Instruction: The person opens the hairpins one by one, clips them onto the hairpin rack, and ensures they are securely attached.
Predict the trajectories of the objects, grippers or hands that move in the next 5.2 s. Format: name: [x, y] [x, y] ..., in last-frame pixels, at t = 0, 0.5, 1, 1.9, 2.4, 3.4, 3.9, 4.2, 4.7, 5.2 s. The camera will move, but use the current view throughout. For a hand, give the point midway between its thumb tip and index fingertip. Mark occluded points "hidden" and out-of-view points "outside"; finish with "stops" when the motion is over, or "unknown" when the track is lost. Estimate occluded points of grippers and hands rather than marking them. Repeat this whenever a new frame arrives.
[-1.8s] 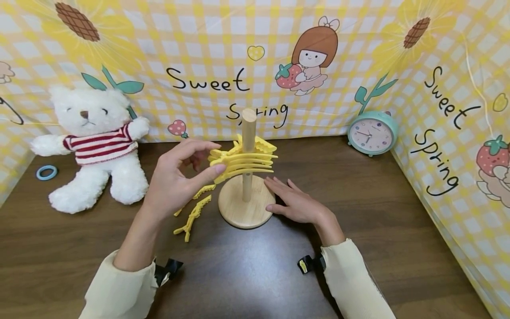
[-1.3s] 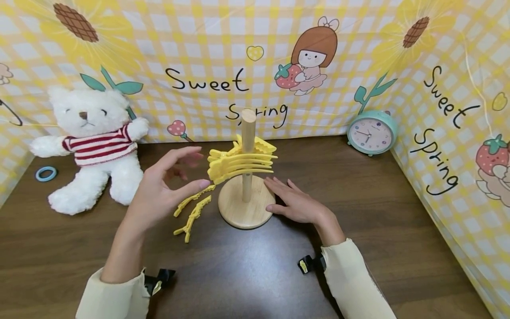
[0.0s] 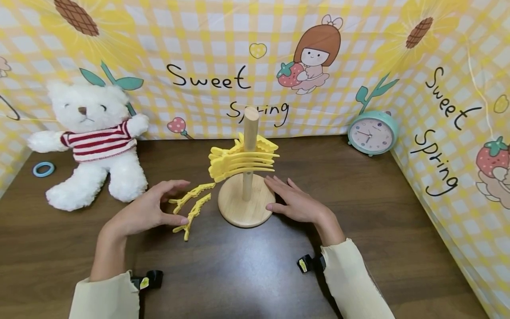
yellow hair clip: [192, 193] [192, 192] [196, 189] [188, 166] [185, 153] [182, 138] [205, 136] [218, 133] [236, 135] [241, 140]
left hand: [183, 200] [175, 198] [175, 195] [165, 171] [153, 156] [147, 137] [165, 142] [182, 141] [205, 144] [211, 146]

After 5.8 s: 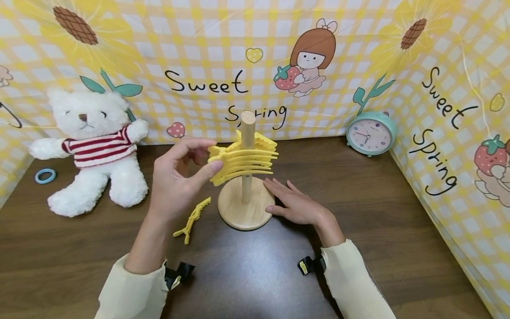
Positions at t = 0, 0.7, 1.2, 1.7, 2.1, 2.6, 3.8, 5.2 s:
yellow hair clip: [193, 218] [193, 218] [193, 218] [193, 218] [193, 218] [192, 217] [197, 194] [189, 171]
left hand: [210, 155] [205, 160] [182, 164] [177, 187] [182, 207] [180, 226] [183, 208] [170, 175]

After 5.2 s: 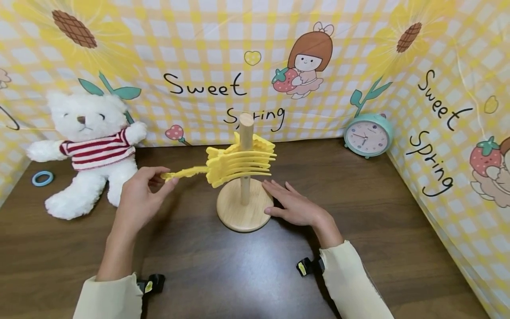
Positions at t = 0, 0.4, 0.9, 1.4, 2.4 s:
yellow hair clip: [187, 173] [176, 151] [180, 139] [206, 132] hidden
left hand: [168, 177] [162, 170] [157, 152] [177, 144] unknown

